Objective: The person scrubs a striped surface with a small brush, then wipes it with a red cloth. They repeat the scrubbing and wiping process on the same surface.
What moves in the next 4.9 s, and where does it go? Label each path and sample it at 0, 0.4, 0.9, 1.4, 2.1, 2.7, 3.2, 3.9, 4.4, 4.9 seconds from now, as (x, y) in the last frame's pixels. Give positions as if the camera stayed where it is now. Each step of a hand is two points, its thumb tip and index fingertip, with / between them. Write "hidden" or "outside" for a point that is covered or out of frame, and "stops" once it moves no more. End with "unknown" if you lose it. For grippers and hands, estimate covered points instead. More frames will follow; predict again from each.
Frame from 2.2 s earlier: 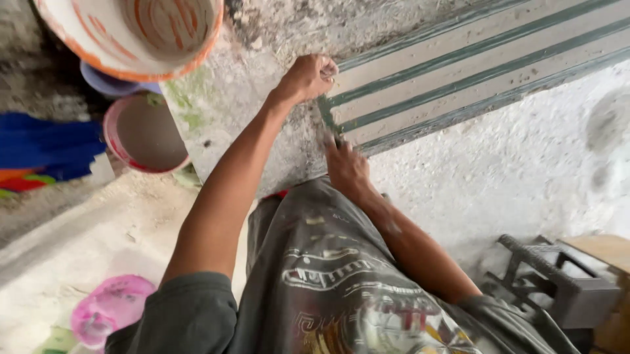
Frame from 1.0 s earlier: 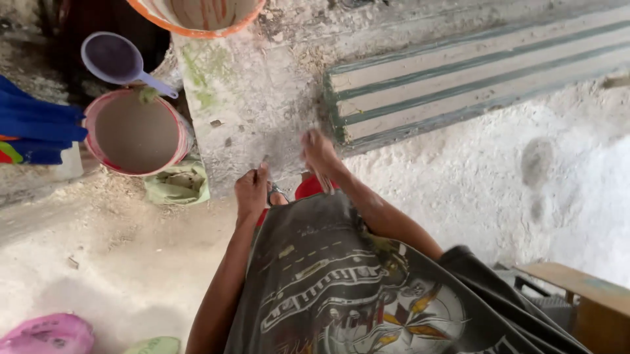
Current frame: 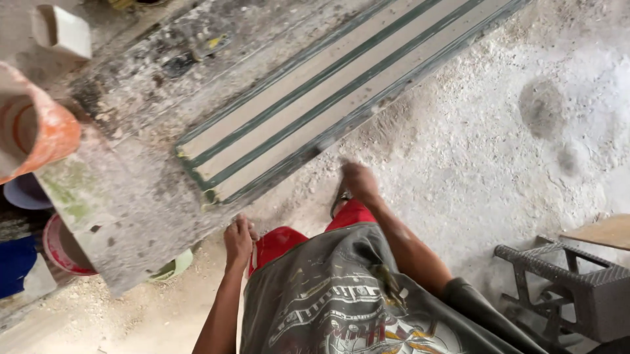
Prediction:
long green and white striped mold: (349, 84) (349, 84) (393, 57) outside (406, 50) (416, 67) (439, 47) (439, 75) (438, 83) (422, 81)
putty knife with wooden handle: (333, 160) (442, 104) (460, 54) outside (493, 32) (473, 73) (477, 19) outside stops
left hand: (245, 221)/(256, 231) (283, 170)/(287, 174) (272, 170)/(283, 177) (244, 100)/(247, 107) (280, 161)/(278, 156) (282, 198)/(274, 186) (275, 191)/(283, 197) (328, 150)/(308, 179) (340, 140)/(321, 167) (343, 121)/(324, 152)
right hand: (342, 174)/(342, 169) (436, 93)/(435, 98) (455, 42)/(452, 48) outside (486, 17)/(483, 25) (467, 62)/(464, 75) (469, 20)/(468, 21) outside outside unknown

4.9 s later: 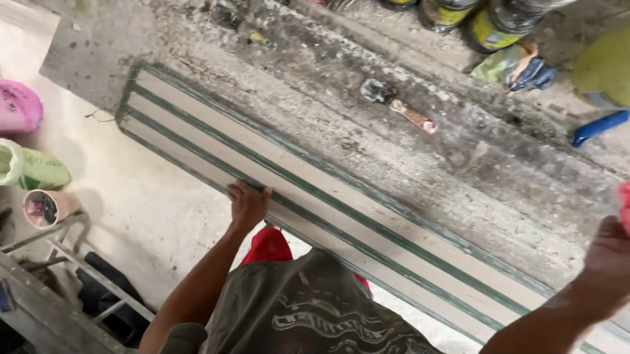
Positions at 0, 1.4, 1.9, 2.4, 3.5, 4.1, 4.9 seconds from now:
long green and white striped mold: (379, 246) (410, 232) stops
red hand brush with dustpan: hidden (198, 113) (429, 237) (400, 224) (270, 209) (360, 211) (395, 228)
left hand: (271, 189)/(239, 185) (103, 98)/(114, 90) (91, 112)/(85, 100) (139, 125)/(133, 111) (229, 162)/(217, 146) (236, 167)/(232, 155) (371, 241)/(353, 217)

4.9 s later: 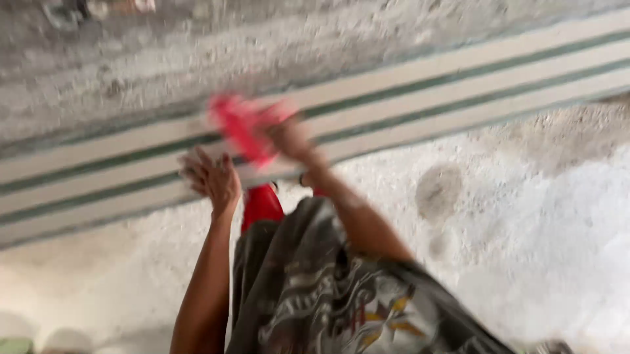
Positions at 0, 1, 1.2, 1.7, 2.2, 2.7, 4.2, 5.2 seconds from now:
red hand brush with dustpan: (246, 126) (558, 49) outside (379, 134) (490, 40) outside (571, 61) outside
left hand: (222, 153)/(194, 148) (283, 131)/(255, 130) (399, 109)/(379, 96) (338, 181)/(330, 172) (405, 113)/(380, 109) (472, 83)/(424, 85) (559, 118)/(557, 105) (588, 103)/(589, 82)
right hand: (285, 124)/(289, 125) (577, 36)/(584, 44) outside (403, 133)/(406, 137) (507, 61)/(502, 54) outside (595, 48)/(588, 71) outside

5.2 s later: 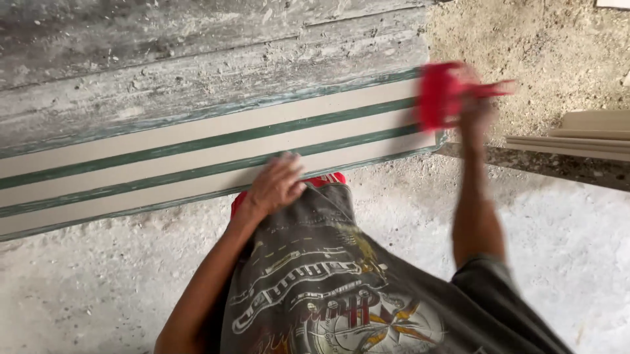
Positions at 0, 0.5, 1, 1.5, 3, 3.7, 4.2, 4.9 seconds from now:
red hand brush with dustpan: (451, 95) (398, 146) (430, 125) (250, 173) outside outside outside outside
left hand: (298, 184)/(300, 164) (192, 148)/(160, 150) (262, 145)/(238, 125) (184, 153)/(198, 140) outside outside outside outside
right hand: (460, 98)/(457, 100) (410, 149)/(408, 146) (439, 138)/(436, 141) (264, 151)/(271, 157) outside outside outside outside

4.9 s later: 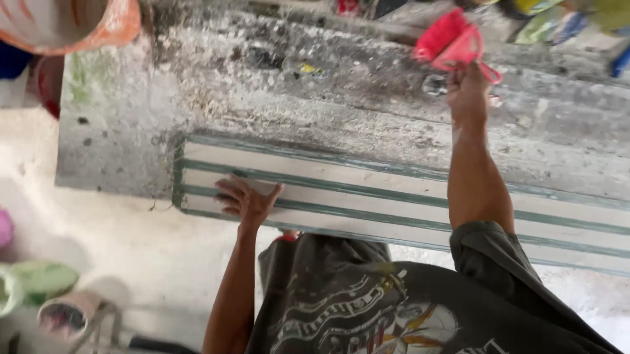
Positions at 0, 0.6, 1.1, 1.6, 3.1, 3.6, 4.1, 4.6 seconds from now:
dark scraper with yellow-marked handle: (285, 64) (294, 85) (288, 121) (257, 126) (259, 133) (281, 141) (237, 116) (407, 132)
left hand: (281, 187)/(228, 176) (273, 180)/(229, 167) (219, 107)/(203, 83) (207, 100)/(204, 82) (192, 102)/(172, 84) (214, 152)/(209, 134) (229, 132)/(241, 113) (384, 134)/(393, 129)
right hand: (471, 61)/(463, 64) (321, 99)/(323, 85) (310, 130)/(305, 120) (284, 138)/(284, 126) (285, 150)/(286, 134) (272, 143)/(289, 151) (343, 196)/(348, 195) (397, 232)/(396, 228)

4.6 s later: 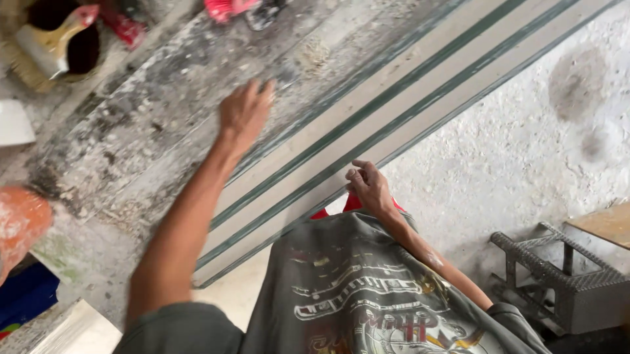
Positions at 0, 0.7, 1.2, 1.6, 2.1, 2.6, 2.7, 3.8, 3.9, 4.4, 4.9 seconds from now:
dark scraper with yellow-marked handle: (273, 84) (301, 84) outside outside outside outside outside outside outside outside outside
left hand: (263, 102)/(266, 90) (292, 99)/(296, 85) outside outside outside outside outside outside outside outside outside
right hand: (353, 170)/(357, 163) (437, 158)/(436, 155) (500, 105)/(493, 103) (604, 104)/(591, 108) outside outside outside outside outside outside outside

